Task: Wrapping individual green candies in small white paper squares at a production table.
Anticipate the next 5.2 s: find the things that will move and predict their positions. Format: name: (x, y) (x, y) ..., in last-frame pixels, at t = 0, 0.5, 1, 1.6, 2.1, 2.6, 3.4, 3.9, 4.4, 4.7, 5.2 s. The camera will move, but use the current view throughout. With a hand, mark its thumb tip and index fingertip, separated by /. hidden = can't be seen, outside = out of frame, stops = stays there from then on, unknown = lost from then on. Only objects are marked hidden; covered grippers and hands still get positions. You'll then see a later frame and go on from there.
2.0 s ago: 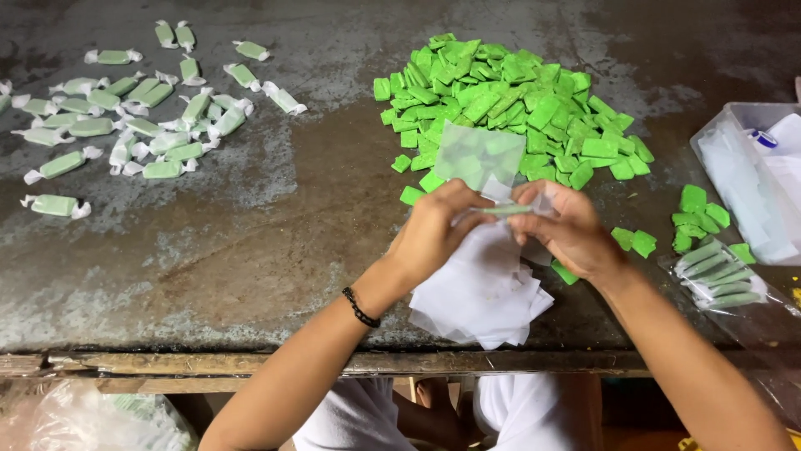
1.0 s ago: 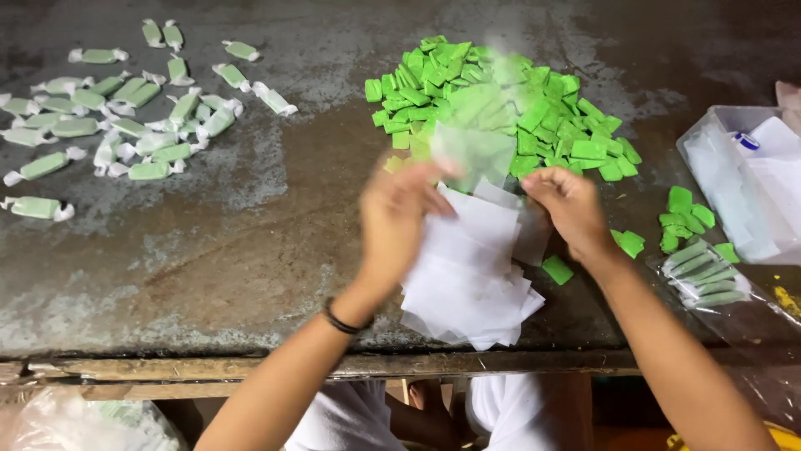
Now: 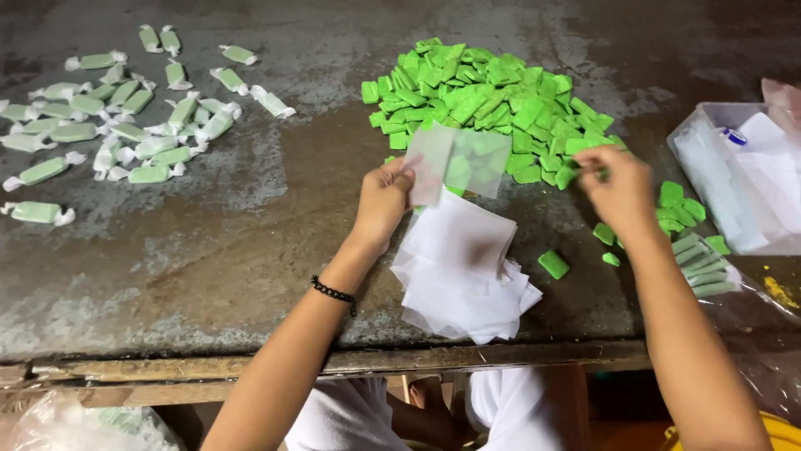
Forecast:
green candy: (588, 163) (476, 197) (479, 200) (486, 204) (489, 203) (495, 207) (492, 205) (502, 212) hidden hidden hidden
white paper square: (428, 164) (470, 205) (486, 202) (494, 195) (496, 205) (502, 202) (492, 206) (502, 213) hidden hidden hidden
white paper square: (473, 162) (473, 162) (473, 162) (473, 162) (473, 162) (473, 162) (473, 162) (473, 162) (473, 162) (462, 185) (480, 206)
left hand: (412, 170)/(425, 157) (458, 194)/(471, 200) (477, 211)/(472, 199) (487, 219)/(479, 202) (481, 197)/(476, 199) (492, 227)/(492, 206) (480, 216)/(484, 200) (472, 218)/(476, 228) (368, 132)/(343, 123) (447, 176)/(409, 155) (464, 198)/(436, 221)
right hand: (586, 177)/(576, 158) (495, 205)/(494, 205) (498, 202)/(502, 201) (537, 187)/(537, 168) (498, 218)/(499, 193) (512, 217)/(502, 190) (511, 219)/(512, 200) (526, 202)/(537, 196) (498, 189)/(487, 176) (509, 205)/(484, 193) (527, 185)/(507, 170)

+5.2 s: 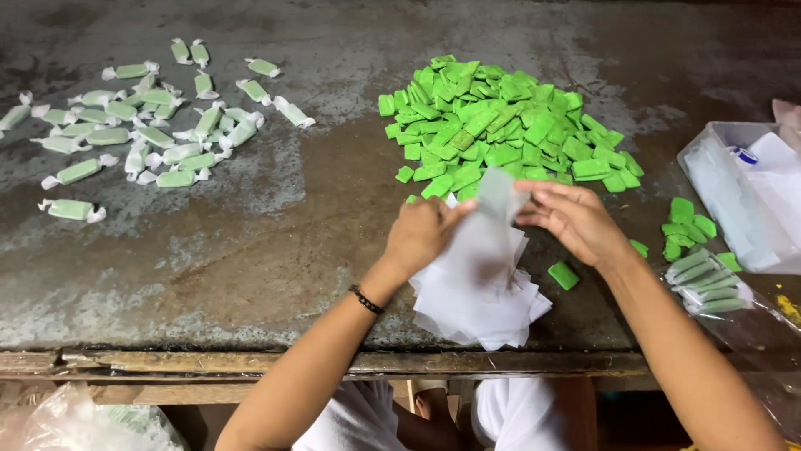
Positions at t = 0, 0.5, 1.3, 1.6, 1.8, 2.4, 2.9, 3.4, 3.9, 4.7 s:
white paper square: (493, 210) (476, 195) (468, 226) (483, 213) (490, 207) (500, 209) (504, 207) (494, 210) (499, 213) (514, 230)
green candy: hidden (539, 184) (470, 238) (482, 224) (484, 223) (494, 211) (503, 205) (488, 218) (500, 214) (515, 232)
left hand: (476, 207)/(447, 229) (460, 191)/(455, 188) (478, 232)/(470, 209) (482, 225)/(472, 193) (487, 228)/(481, 189) (481, 215)/(477, 192) (453, 186)/(458, 164) (488, 215)/(482, 207) (490, 226)/(499, 209) (511, 243)/(496, 238)
right hand: (537, 196)/(518, 182) (550, 183)/(549, 169) (492, 234)/(494, 179) (499, 228)/(508, 180) (491, 226)/(495, 220) (508, 225)/(509, 207) (514, 212)/(514, 192) (499, 234)/(519, 171) (512, 222)/(519, 210) (522, 220)/(522, 217)

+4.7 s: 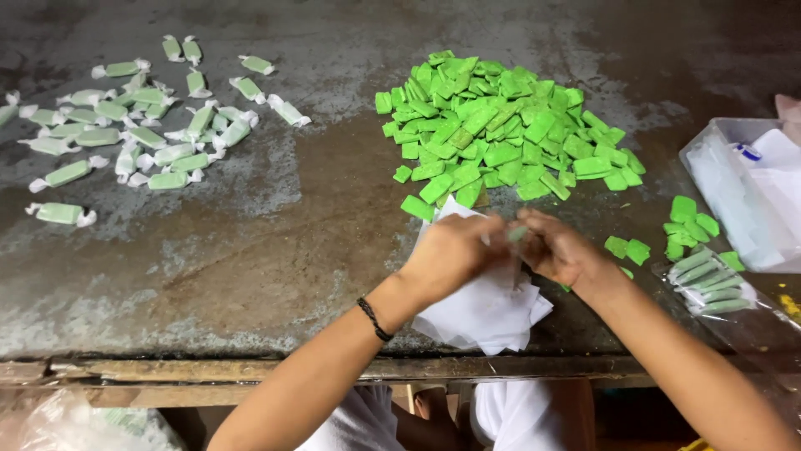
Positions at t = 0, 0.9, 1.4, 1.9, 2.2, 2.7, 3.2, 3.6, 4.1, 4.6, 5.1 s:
green candy: hidden (493, 218) (491, 209) (497, 208) (494, 210) (502, 204) (490, 212) (507, 228) (507, 216) (391, 208) (248, 199)
white paper square: hidden (476, 208) (494, 207) (497, 196) (492, 205) (507, 203) (496, 203) (502, 225) (506, 217) hidden hidden
left hand: (511, 245)/(496, 240) (450, 199)/(449, 198) (481, 199)/(470, 185) (478, 203)/(468, 187) (475, 208)/(464, 190) (452, 191)/(452, 167) (486, 211)/(472, 202) (496, 227)/(498, 215) (494, 227)/(490, 220) (439, 183)/(452, 197) (431, 212)/(429, 213)
right hand: (522, 220)/(522, 217) (513, 221)/(515, 212) (501, 207)/(520, 168) (510, 195)/(510, 207) (501, 209)/(511, 226) (513, 202)/(513, 205) (532, 221)/(499, 193) (507, 226)/(504, 218) (522, 205)/(526, 207) (516, 199)/(517, 201) (524, 215)/(530, 182)

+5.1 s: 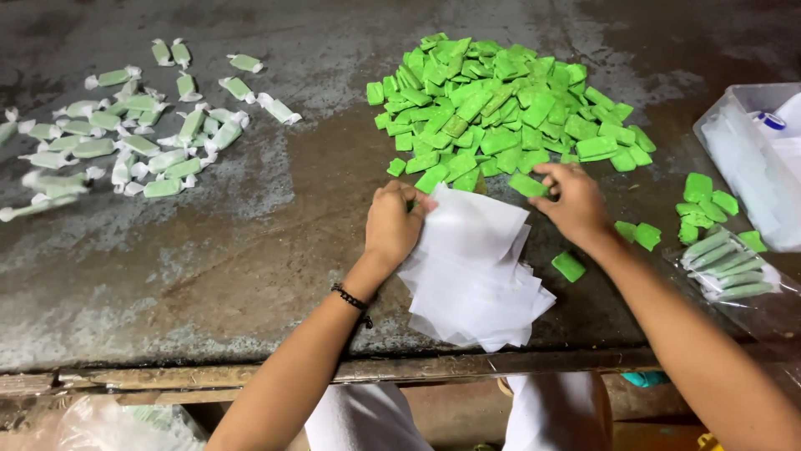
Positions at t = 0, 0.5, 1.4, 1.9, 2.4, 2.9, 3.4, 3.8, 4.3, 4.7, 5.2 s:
green candy: (219, 209) (44, 208) stops
green candy: (528, 187) (515, 191) (504, 210) (485, 206) (485, 200) (489, 206) (504, 200) (484, 218) (499, 210) (510, 209) (350, 146)
white paper square: (473, 225) (471, 207) (436, 203) (466, 197) (483, 205) (490, 210) (505, 204) (488, 208) (499, 212) (510, 211) hidden
left hand: (430, 206)/(428, 208) (414, 196)/(419, 169) (414, 195)/(394, 162) (459, 190)/(453, 183) (475, 195)/(467, 194) (478, 204)/(461, 194) (467, 234)/(485, 180) (486, 213)/(473, 201) (485, 225)/(487, 207) (491, 224)/(494, 219) (418, 172)/(438, 180)
right hand: (529, 204)/(534, 169) (509, 204)/(508, 183) (503, 215)/(497, 198) (495, 217)/(496, 193) (518, 192)/(524, 187) (492, 218)/(494, 204) (518, 203)/(517, 197) (490, 234)/(509, 162) (514, 219)/(510, 201) (533, 196)/(530, 195) (543, 170)/(536, 172)

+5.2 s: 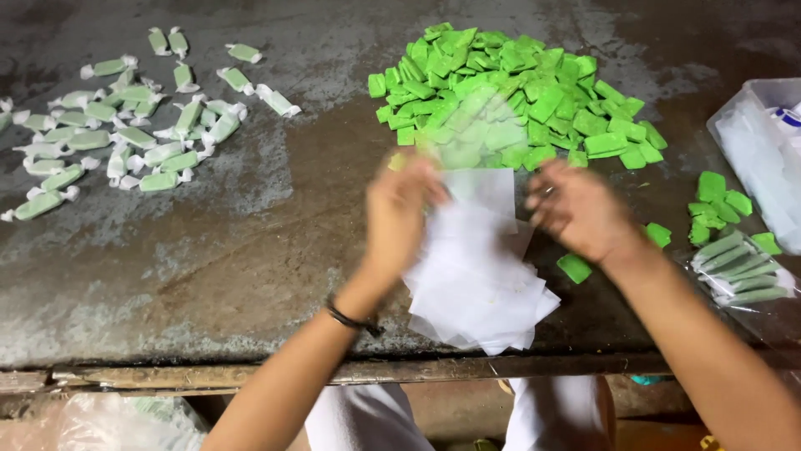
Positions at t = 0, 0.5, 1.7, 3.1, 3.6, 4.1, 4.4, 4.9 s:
green candy: (350, 143) (155, 66) stops
green candy: hidden (603, 141) (516, 190) (494, 195) (490, 200) (496, 199) (516, 186) (497, 203)
white paper square: (473, 200) (473, 200) (469, 199) (503, 184) (494, 199) (497, 199) (516, 191) (505, 199)
left hand: (421, 169)/(442, 177) (426, 189)/(421, 192) (401, 173)/(410, 173) (492, 199)/(480, 188) (482, 194)/(472, 170) (479, 199)/(474, 182) (467, 215)/(463, 150) (485, 219)/(485, 212)
right hand: (550, 166)/(543, 168) (613, 166)/(581, 154) (529, 195)/(525, 178) (495, 202)/(500, 191) (496, 212)/(498, 201) (495, 210)/(501, 189) (516, 190)/(525, 172) (497, 212)/(499, 197)

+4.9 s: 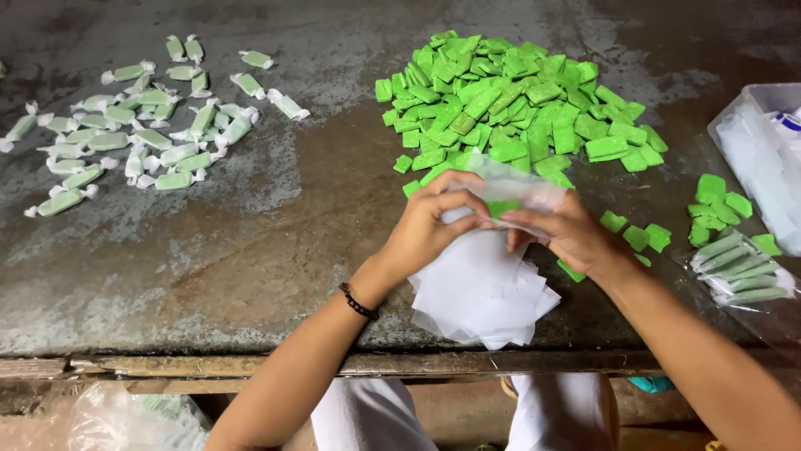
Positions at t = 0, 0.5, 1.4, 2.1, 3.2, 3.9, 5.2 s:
green candy: (502, 209) (484, 214) (509, 208) hidden (239, 164) stops
green candy: hidden hidden hidden hidden (484, 212) (493, 207) (506, 198)
white paper square: hidden hidden hidden (501, 197) (464, 200) (496, 193) (515, 195)
left hand: (489, 224)/(490, 217) (479, 208)/(470, 201) (493, 226)/(498, 201) (390, 144)/(372, 114) (474, 207)/(470, 189) (492, 216)/(485, 168) (486, 235)/(505, 183)
right hand: (502, 218)/(503, 204) (527, 187)/(545, 143) (532, 195)/(538, 190) (540, 182)/(552, 172) (483, 222)/(475, 198) (491, 212)/(508, 213) (521, 199)/(521, 182)

